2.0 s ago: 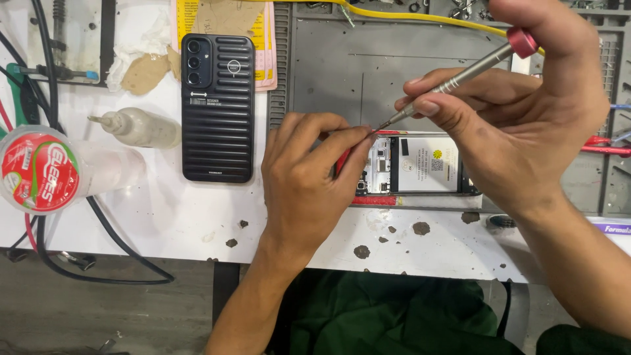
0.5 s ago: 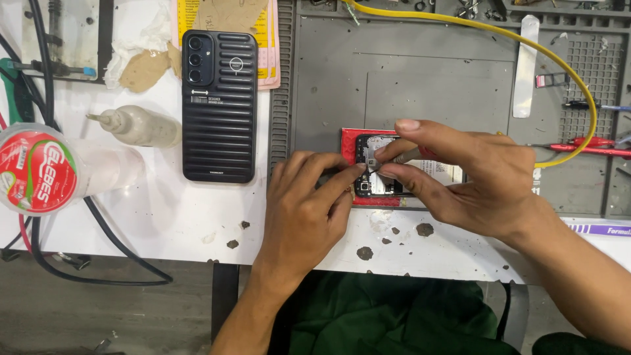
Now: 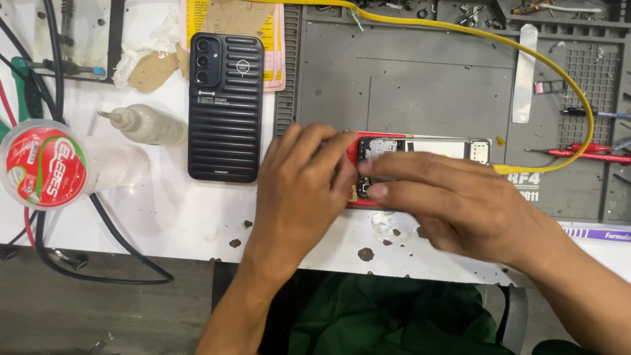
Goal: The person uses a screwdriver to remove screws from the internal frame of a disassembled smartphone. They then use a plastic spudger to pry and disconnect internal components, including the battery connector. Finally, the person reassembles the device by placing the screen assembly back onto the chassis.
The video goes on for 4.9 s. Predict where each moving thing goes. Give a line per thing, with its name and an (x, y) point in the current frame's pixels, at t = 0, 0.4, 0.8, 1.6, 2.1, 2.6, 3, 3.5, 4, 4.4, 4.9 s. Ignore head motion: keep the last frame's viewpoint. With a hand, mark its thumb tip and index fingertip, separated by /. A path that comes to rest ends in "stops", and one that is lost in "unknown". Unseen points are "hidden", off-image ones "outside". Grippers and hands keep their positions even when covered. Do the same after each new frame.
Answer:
silver screwdriver with red cap: (369, 168) (374, 167) (373, 144) (487, 87) (501, 85) (478, 94) (472, 95) (436, 110) (410, 120) (420, 116) (413, 122)
left hand: (343, 157)/(354, 135) (355, 97)/(340, 110) (353, 103)/(353, 99) (386, 123)/(400, 95) (389, 120)/(403, 93) (391, 124)/(405, 94) (394, 127)/(406, 96) (363, 119)/(390, 99) (363, 137)/(386, 122) (368, 141)/(385, 125) (370, 142)/(388, 129)
right hand: (408, 187)/(380, 191) (407, 180)/(389, 177) (411, 175)/(379, 179) (465, 88)/(550, 31) (477, 89)/(577, 30) (453, 98)/(536, 40) (442, 99)/(514, 43) (405, 124)/(446, 65) (393, 140)/(408, 92) (402, 137)/(411, 88) (400, 126)/(418, 97)

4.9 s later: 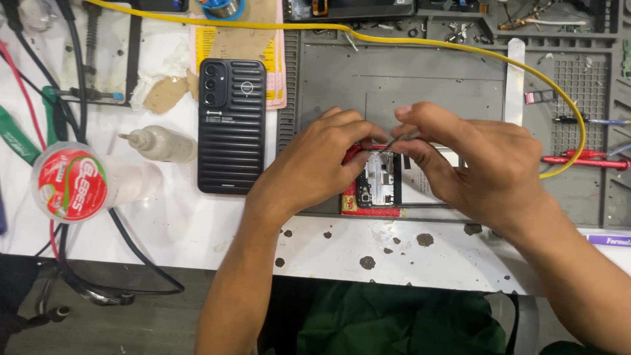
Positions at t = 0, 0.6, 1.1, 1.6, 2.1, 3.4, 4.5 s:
silver screwdriver with red cap: (402, 138) (418, 129) (414, 108) (438, 119) stops
smartphone with back removed: (418, 179) (418, 179) (418, 179) (428, 180) (439, 189) (391, 128) (397, 136)
yellow charging cable: (467, 48) (467, 48) (467, 48) (467, 48) (467, 48) (467, 48) (454, 50)
left hand: (368, 155)/(386, 143) (367, 158)/(385, 143) (383, 179)/(385, 154) (394, 218)/(389, 166) (408, 221)/(388, 180) (361, 89)/(346, 77) (366, 101)/(337, 88)
right hand: (395, 140)/(409, 114) (402, 142)/(447, 91) (437, 123)/(408, 87) (447, 227)/(443, 175) (463, 216)/(455, 180) (422, 167)/(421, 129) (409, 111)/(410, 125)

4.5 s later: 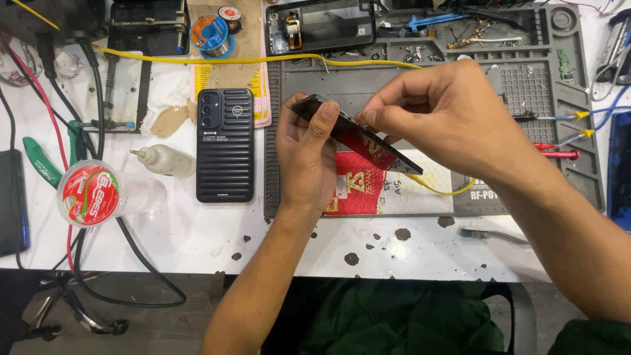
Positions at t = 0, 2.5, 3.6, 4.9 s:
smartphone with back removed: (359, 136) (348, 229) stops
blue tape dispenser with clear tape roll: (619, 170) (435, 191) outside hidden
left hand: (330, 109)/(308, 101) (416, 269)/(370, 231) outside outside
right hand: (363, 113)/(366, 125) (409, 251)/(496, 237) (415, 249)/(415, 242) (444, 238)/(444, 231)

